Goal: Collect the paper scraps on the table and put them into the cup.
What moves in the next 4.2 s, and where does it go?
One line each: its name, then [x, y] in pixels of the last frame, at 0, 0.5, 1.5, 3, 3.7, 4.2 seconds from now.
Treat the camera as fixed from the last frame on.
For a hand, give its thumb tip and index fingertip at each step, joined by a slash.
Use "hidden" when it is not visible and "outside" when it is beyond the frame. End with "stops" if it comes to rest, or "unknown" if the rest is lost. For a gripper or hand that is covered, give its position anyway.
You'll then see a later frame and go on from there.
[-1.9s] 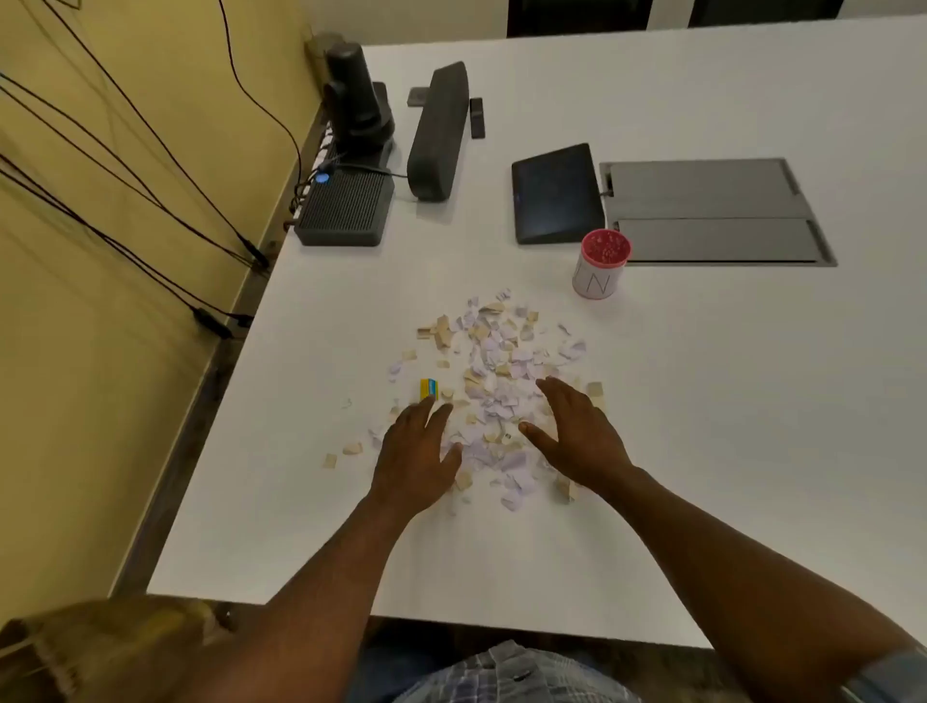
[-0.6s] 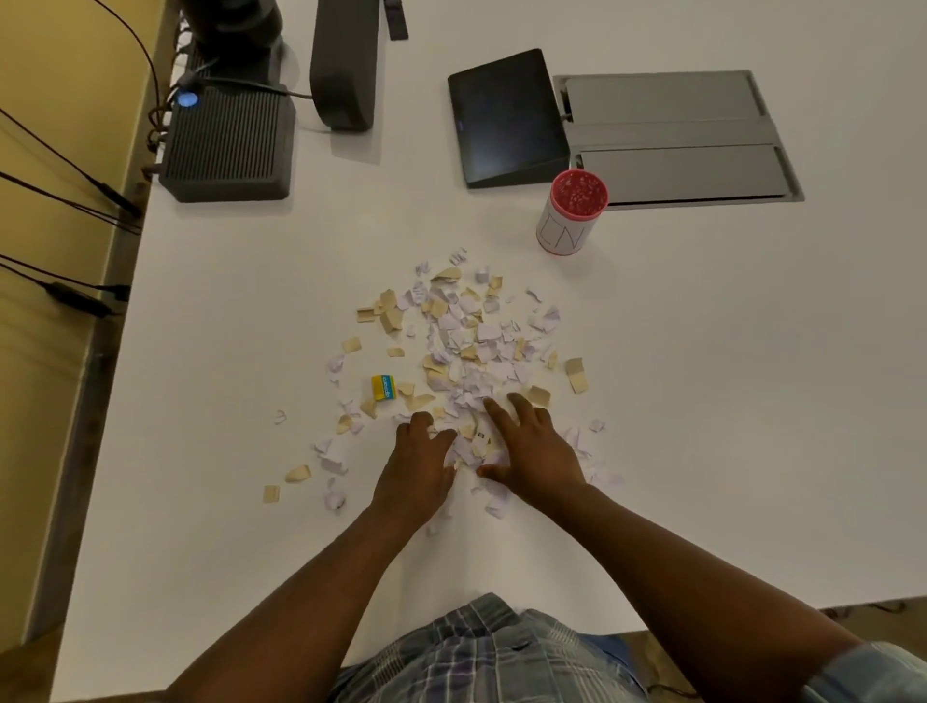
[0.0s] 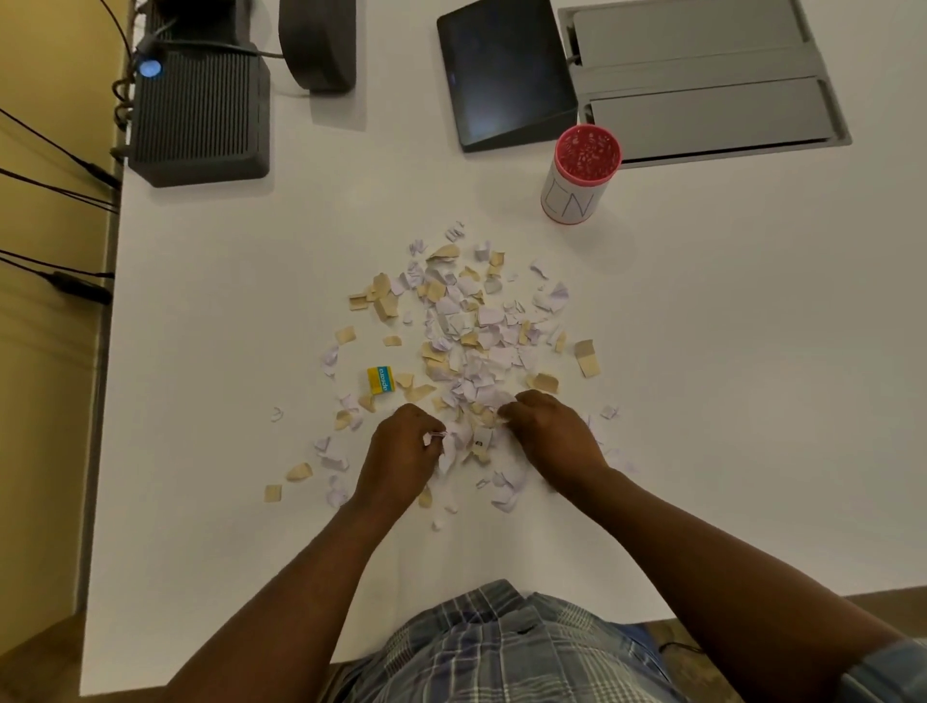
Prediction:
handful of paper scraps: [505, 413] [539, 313] [586, 141] hidden hidden hidden
handful of paper scraps: [440, 442] [435, 376] [469, 308] hidden hidden hidden
handful of paper scraps: hidden hidden hidden [483, 372] [582, 234] [586, 129]
left hand: [437, 436]/[439, 428] [433, 368]/[424, 361] [472, 300]/[466, 295] [491, 253]/[501, 229] [502, 399]/[501, 363] [480, 389]/[496, 375]
right hand: [513, 421]/[498, 406] [530, 318]/[530, 309] [588, 130]/[598, 127] [498, 399]/[482, 376] [584, 235]/[575, 241] [576, 142]/[598, 131]

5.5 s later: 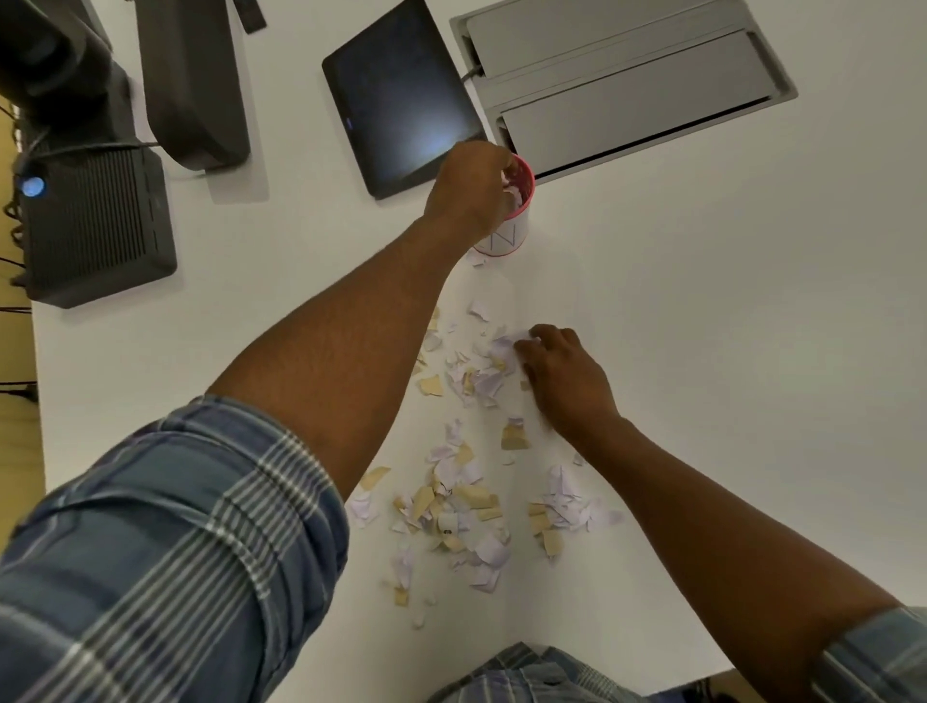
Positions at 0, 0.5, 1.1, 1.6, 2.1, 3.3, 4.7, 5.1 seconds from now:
handful of paper scraps: [504, 352] [485, 374] [466, 360] [464, 360] [503, 417] [509, 291] hidden hidden
handful of paper scraps: hidden hidden [425, 381] [441, 427] [451, 473] [417, 429] [513, 177] [511, 188]
left hand: [518, 191]/[504, 157] [424, 264]/[415, 242] [428, 397]/[418, 362] [435, 435]/[440, 422] [472, 514]/[433, 431] [418, 431]/[418, 418] [515, 188]/[498, 156] [514, 197]/[498, 152]
right hand: [534, 370]/[524, 343] [521, 389]/[500, 368] [476, 323]/[473, 281] [473, 338]/[464, 305] [497, 434]/[522, 372] [494, 284]/[495, 285] [523, 372]/[534, 336] [478, 404]/[491, 355]

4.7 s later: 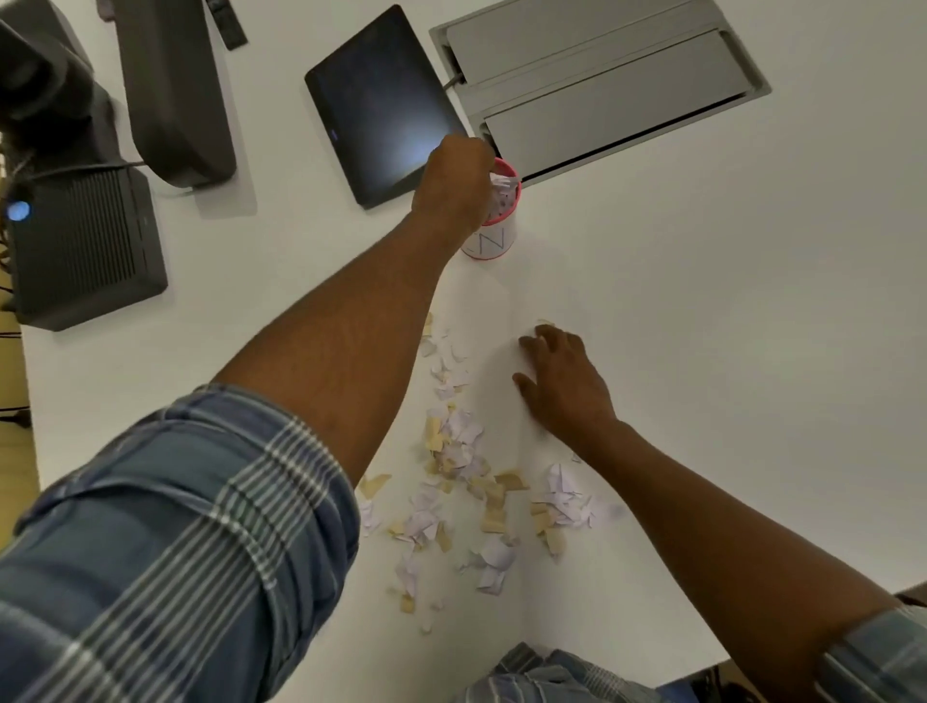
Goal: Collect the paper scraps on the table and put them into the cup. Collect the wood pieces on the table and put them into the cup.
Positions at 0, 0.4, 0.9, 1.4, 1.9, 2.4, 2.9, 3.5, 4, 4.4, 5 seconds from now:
handful of paper and wood scraps: hidden [464, 441] [438, 459] [466, 497] [510, 399] [472, 163] [467, 196] hidden hidden hidden hidden
handful of paper and wood scraps: hidden hidden hidden [439, 524] [445, 468] [425, 462] [419, 453] [448, 260] [495, 177] [498, 178] hidden
handful of paper and wood scraps: hidden hidden hidden hidden [565, 503] [565, 503] [565, 503] [565, 503] [558, 509] [517, 522] [461, 522]
left hand: [501, 192]/[483, 162] [500, 201]/[483, 158] [406, 396]/[399, 368] [470, 551]/[431, 481] [454, 485]/[451, 487] [425, 469]/[420, 463] [425, 458]/[422, 449] [459, 262]/[444, 257] [496, 179]/[471, 156] [513, 186]/[478, 155] [419, 413]/[410, 389]
right hand: [517, 372]/[527, 336] [475, 407]/[486, 357] [459, 479]/[432, 448] [485, 499]/[474, 488] [508, 397]/[501, 384] [463, 163]/[478, 155] [479, 209]/[484, 181] [510, 334]/[509, 329] [527, 492]/[561, 421] [515, 563]/[518, 457] [489, 510]/[475, 495]

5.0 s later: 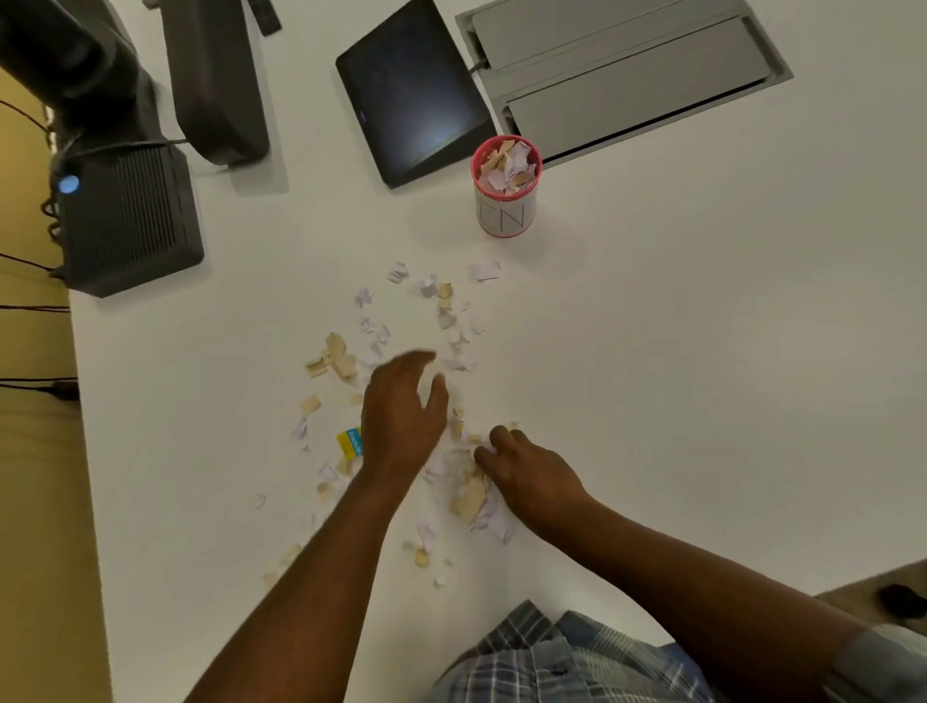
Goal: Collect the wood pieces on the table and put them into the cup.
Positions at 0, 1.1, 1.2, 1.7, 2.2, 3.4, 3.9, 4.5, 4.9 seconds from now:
handful of paper and wood scraps: [475, 487] [449, 456] [447, 461] [489, 430] [520, 277] [494, 167] hidden hidden hidden
handful of paper and wood scraps: hidden hidden [436, 495] [475, 485] [460, 443] [437, 433] [452, 227] [525, 169] hidden
left hand: [439, 376]/[431, 354] [436, 489]/[378, 450] [464, 497]/[413, 447] [470, 481]/[470, 473] [452, 449]/[462, 440] [438, 435]/[442, 421] [464, 224]/[466, 220] [521, 176]/[509, 133] [453, 248]/[442, 204]
right hand: [503, 474]/[489, 460] [457, 489]/[436, 418] [459, 476]/[436, 438] [486, 436]/[489, 436] [517, 287]/[513, 289] [499, 177]/[491, 145] [519, 307]/[515, 291] [509, 505]/[534, 419] [502, 556]/[519, 445]

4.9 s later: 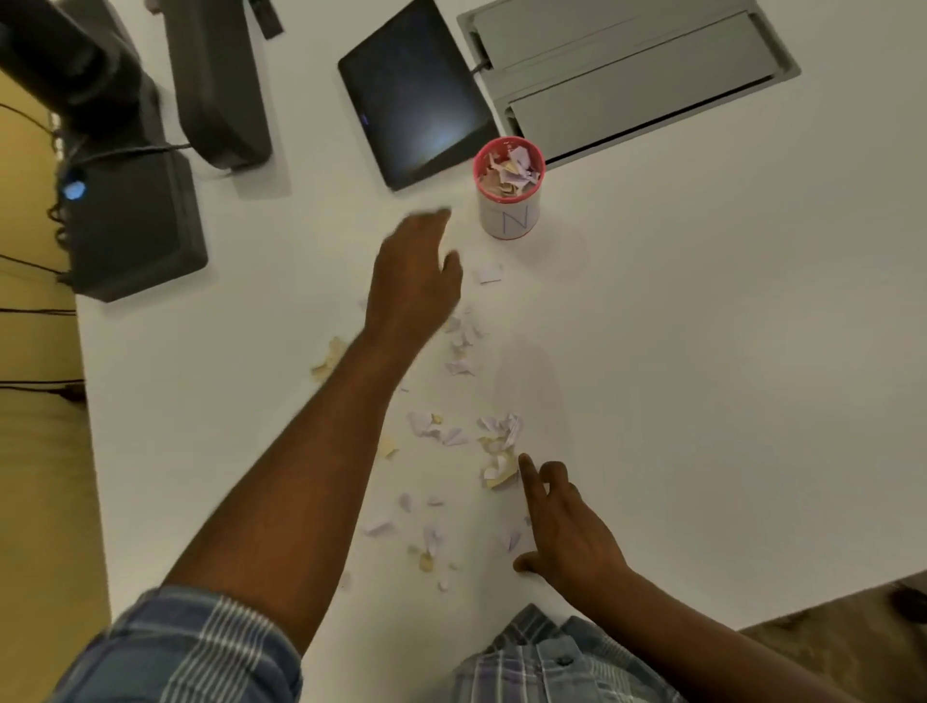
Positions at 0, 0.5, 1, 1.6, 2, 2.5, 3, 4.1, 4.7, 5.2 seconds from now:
handful of paper and wood scraps: [501, 451] [500, 455] [471, 437] [425, 456] [432, 477] [486, 435] [508, 163] hidden hidden hidden
handful of paper and wood scraps: hidden hidden [410, 522] [428, 519] [424, 512] [406, 482] [406, 442] [425, 338] [518, 163] [528, 177]
left hand: [455, 252]/[444, 208] [310, 610]/[261, 576] [420, 533]/[389, 497] [452, 539]/[406, 480] [425, 510]/[418, 486] [410, 480]/[411, 472] [424, 434]/[417, 428] [448, 344]/[441, 332] [522, 150]/[511, 141] [533, 173]/[516, 142]
right hand: [507, 561]/[523, 449] [492, 538]/[520, 442] [468, 485]/[490, 404] [448, 485]/[423, 425] [449, 495]/[438, 480] [482, 435]/[485, 435] [498, 156]/[508, 163] [497, 248]/[505, 227] [494, 411]/[502, 366] [499, 409]/[505, 366]

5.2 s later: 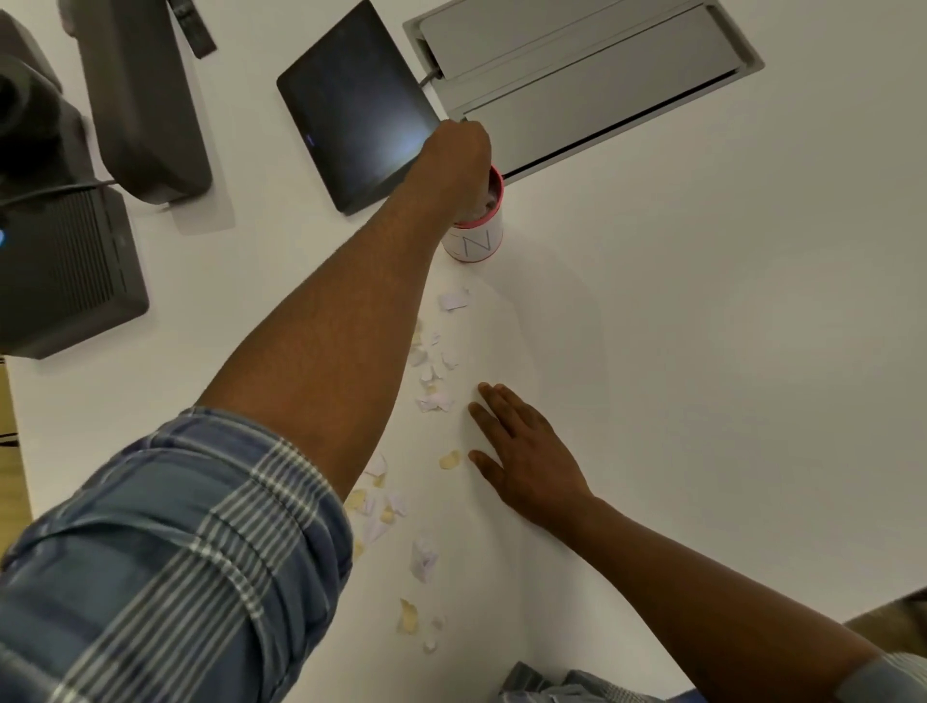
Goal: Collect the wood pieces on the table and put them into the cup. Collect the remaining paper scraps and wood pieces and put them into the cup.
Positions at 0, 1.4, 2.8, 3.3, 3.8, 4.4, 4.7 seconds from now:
small yellow and blue packet: [326, 496] [326, 496] [380, 536] [385, 525] [412, 443] [454, 318] [446, 163]
handful of paper and wood scraps: hidden [381, 513] [373, 554] [372, 539] [383, 540] [380, 503] [375, 512]
left hand: [490, 192]/[470, 159] [268, 503]/[236, 492] [417, 577]/[336, 518] [396, 550]/[348, 497] [379, 556]/[387, 549] [389, 507]/[387, 499] [386, 513]/[385, 506]
right hand: [475, 447]/[479, 398] [441, 335]/[453, 284] [395, 557]/[398, 466] [372, 542]/[380, 469] [424, 530]/[409, 526] [443, 330]/[440, 325] [439, 172]/[459, 166]

